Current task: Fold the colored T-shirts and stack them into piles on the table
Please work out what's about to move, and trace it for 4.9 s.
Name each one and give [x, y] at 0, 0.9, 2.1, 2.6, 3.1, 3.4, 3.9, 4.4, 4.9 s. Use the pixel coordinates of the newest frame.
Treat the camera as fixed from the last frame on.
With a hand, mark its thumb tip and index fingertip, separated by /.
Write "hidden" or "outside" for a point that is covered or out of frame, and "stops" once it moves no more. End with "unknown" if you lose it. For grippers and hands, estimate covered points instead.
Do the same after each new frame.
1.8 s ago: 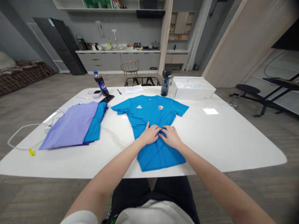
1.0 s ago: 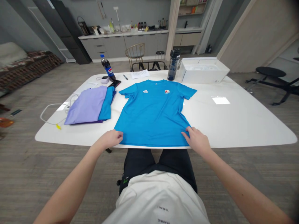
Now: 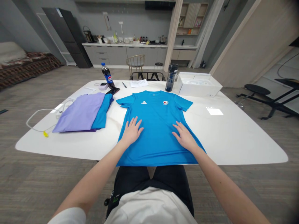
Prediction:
left hand: [143, 130]/[141, 122] [121, 106]/[121, 106] [138, 91]/[137, 93] [135, 97]/[131, 94] [132, 99]/[127, 97] [131, 99]/[125, 97] [155, 108]/[154, 104] [154, 123]/[153, 115] [157, 140]/[159, 136]
right hand: [176, 133]/[174, 127] [183, 106]/[184, 106] [175, 93]/[176, 94] [176, 98]/[179, 97] [175, 99]/[182, 98] [176, 99]/[184, 98] [159, 106]/[159, 103] [172, 118]/[176, 113] [169, 140]/[166, 135]

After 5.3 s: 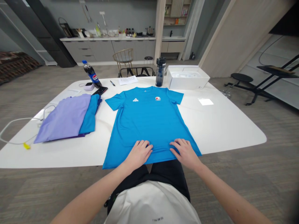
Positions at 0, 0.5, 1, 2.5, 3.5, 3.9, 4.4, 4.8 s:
blue T-shirt: [149, 121] [149, 120] [149, 122] [150, 119] [142, 111] [138, 118] stops
left hand: [151, 150]/[153, 148] [154, 144]/[153, 144] [136, 100]/[132, 96] [156, 87]/[156, 87] [144, 83]/[145, 87] [138, 98]/[136, 99] [132, 93]/[131, 93] [139, 100]/[142, 98]
right hand: [172, 148]/[170, 144] [173, 140]/[175, 142] [160, 99]/[162, 97] [182, 93]/[183, 94] [140, 74]/[141, 77] [148, 87]/[147, 85] [152, 85]/[152, 85] [145, 92]/[145, 90]

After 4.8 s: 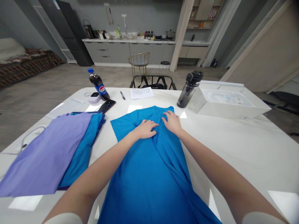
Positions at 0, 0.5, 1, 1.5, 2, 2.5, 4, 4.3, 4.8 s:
blue T-shirt: [149, 156] [151, 171] [157, 180] [157, 206] [148, 210] [150, 220] [151, 154] [149, 154] [154, 156]
left hand: [154, 131]/[159, 127] [140, 141]/[145, 140] [160, 159]/[164, 156] [156, 158]/[160, 154] outside outside [133, 115]/[129, 113] [115, 122]/[112, 123] [157, 110]/[153, 113]
right hand: [164, 117]/[164, 114] [168, 148]/[167, 140] [190, 204]/[197, 200] outside outside outside [163, 108]/[163, 106] [139, 112]/[137, 109] [152, 107]/[151, 105]

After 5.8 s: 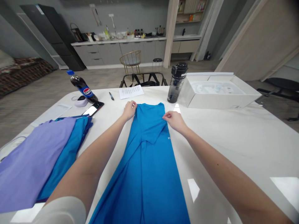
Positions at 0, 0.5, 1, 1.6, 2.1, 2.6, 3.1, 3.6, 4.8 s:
blue T-shirt: [149, 152] [152, 154] [151, 167] [150, 185] [152, 210] [154, 204] [154, 209] [154, 215] [153, 153]
left hand: [136, 105]/[137, 106] [145, 120]/[147, 118] [145, 142]/[147, 133] [118, 209]/[111, 206] outside outside outside outside [138, 159]/[137, 155]
right hand: [163, 117]/[164, 118] [158, 117]/[160, 114] [153, 144]/[155, 133] [134, 175]/[130, 171] [157, 177]/[152, 174] [162, 197]/[158, 190] outside outside [172, 159]/[172, 156]

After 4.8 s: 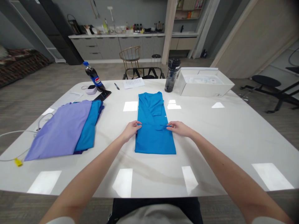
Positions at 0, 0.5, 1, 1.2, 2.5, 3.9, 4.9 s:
blue T-shirt: [154, 123] [154, 124] [154, 118] [154, 109] [152, 111] [152, 111] [156, 130]
left hand: [143, 126]/[142, 125] [144, 124]/[141, 124] [145, 108]/[145, 107] [146, 89]/[146, 87] [150, 97]/[149, 93] [137, 127]/[139, 128] [146, 123]/[146, 118]
right hand: [167, 127]/[167, 127] [166, 125]/[169, 126] [167, 109]/[168, 108] [165, 90]/[167, 87] [151, 96]/[151, 93] [167, 127]/[168, 128] [166, 119]/[168, 118]

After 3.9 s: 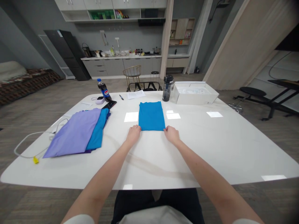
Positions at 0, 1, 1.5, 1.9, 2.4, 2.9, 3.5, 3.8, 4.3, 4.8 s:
blue T-shirt: [152, 116] [157, 133] [183, 132] [225, 129] [222, 129] stops
lavender T-shirt: [75, 132] [75, 132] [75, 132] [75, 132] [75, 132] [75, 132] [77, 131] [77, 129] [134, 137] [156, 133]
left hand: [139, 130]/[141, 131] [147, 126]/[147, 123] [174, 125]/[172, 122] [213, 130]/[212, 128] [191, 129]/[192, 127] [124, 128]/[127, 126] [76, 124]/[78, 125] [104, 128]/[107, 129] [129, 127]/[123, 123] [159, 118]/[156, 113]
right hand: [165, 129]/[166, 131] [164, 123]/[166, 122] [190, 124]/[190, 123] [230, 121]/[229, 120] [202, 123]/[201, 122] [142, 131]/[141, 131] [104, 139]/[103, 140] [117, 125]/[119, 126] [143, 138]/[143, 133] [168, 149]/[168, 149]

